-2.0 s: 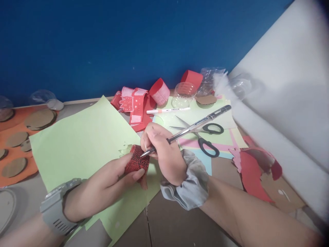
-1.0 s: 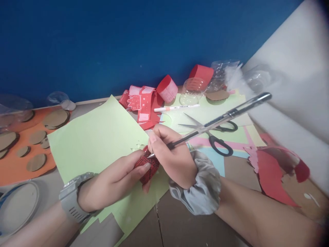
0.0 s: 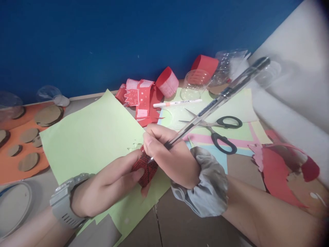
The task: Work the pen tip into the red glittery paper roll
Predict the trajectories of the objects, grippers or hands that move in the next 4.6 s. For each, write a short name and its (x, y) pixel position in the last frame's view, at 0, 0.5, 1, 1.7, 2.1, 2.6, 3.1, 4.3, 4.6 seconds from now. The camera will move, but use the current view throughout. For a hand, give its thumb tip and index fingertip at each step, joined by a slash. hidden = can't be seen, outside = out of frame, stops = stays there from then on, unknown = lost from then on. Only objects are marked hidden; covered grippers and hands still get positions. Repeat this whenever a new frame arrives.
clear ballpoint pen with black cap: (205, 113) (184, 118) (186, 117) (202, 124) (204, 125) (207, 123) (210, 125) (207, 131) (205, 129)
left hand: (143, 166)/(147, 181) (146, 165)/(144, 186) (145, 164)/(143, 181) (143, 167)/(151, 174) (143, 164)/(148, 178) (144, 164)/(145, 181) stops
right hand: (143, 137)/(155, 153) (151, 121)/(160, 136) (148, 121)/(160, 140) (142, 139)/(157, 154) (143, 138)/(157, 153) (144, 139)/(155, 153) (144, 139)/(155, 154) (141, 142)/(155, 154) (144, 143)/(154, 154)

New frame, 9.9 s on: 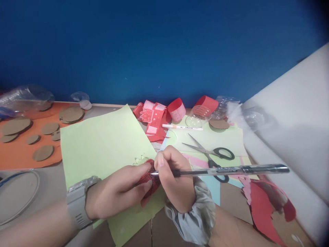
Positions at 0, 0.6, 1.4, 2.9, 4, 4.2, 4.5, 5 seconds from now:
clear ballpoint pen with black cap: (214, 172) (213, 171) (210, 168) (211, 163) (225, 178) (218, 166) (218, 162) (219, 158)
left hand: (148, 184)/(145, 198) (147, 183)/(151, 195) (150, 183)/(149, 195) (154, 179)/(152, 195) (151, 176)/(155, 195) (151, 176)/(158, 192) (150, 176)/(158, 194) (151, 176)/(151, 195)
right hand: (157, 160)/(164, 171) (155, 159)/(163, 171) (155, 157)/(164, 172) (154, 157)/(166, 171) (163, 159)/(171, 175) (157, 157)/(168, 173) stops

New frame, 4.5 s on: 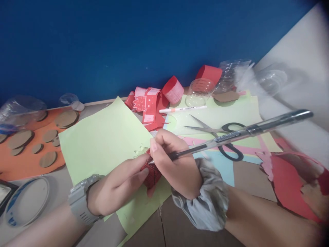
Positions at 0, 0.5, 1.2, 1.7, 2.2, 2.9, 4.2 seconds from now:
clear ballpoint pen with black cap: (222, 139) (223, 134) (217, 126) (226, 126) (223, 125) (226, 123) (229, 129)
left hand: (147, 167)/(159, 184) (149, 167)/(153, 186) (152, 171)/(152, 186) (152, 171)/(156, 182) stops

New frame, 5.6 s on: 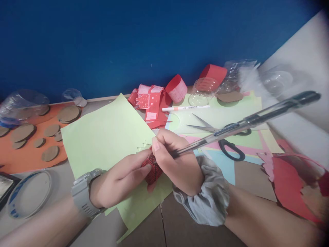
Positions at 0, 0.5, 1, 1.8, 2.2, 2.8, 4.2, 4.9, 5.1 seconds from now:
clear ballpoint pen with black cap: (229, 130) (228, 129) (231, 129) (232, 133) (231, 133) (224, 136) (226, 140) stops
left hand: (152, 163)/(157, 179) (150, 161)/(159, 179) (150, 161)/(158, 179) (149, 162)/(163, 173) (149, 162)/(160, 178) (152, 161)/(154, 185) (150, 162)/(159, 179) stops

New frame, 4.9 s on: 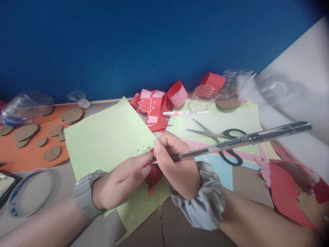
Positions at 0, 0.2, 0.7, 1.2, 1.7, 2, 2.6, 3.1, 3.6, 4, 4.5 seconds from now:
clear ballpoint pen with black cap: (224, 145) (225, 145) (223, 145) (221, 144) (217, 145) (218, 143) stops
left hand: (151, 165)/(161, 180) (151, 165)/(160, 182) (151, 165)/(160, 181) (152, 165)/(159, 183) (152, 164)/(155, 185) (151, 165)/(156, 186) (150, 165)/(162, 179) (150, 166)/(159, 184) (151, 165)/(158, 183) (150, 167)/(161, 181) (151, 167)/(159, 184)

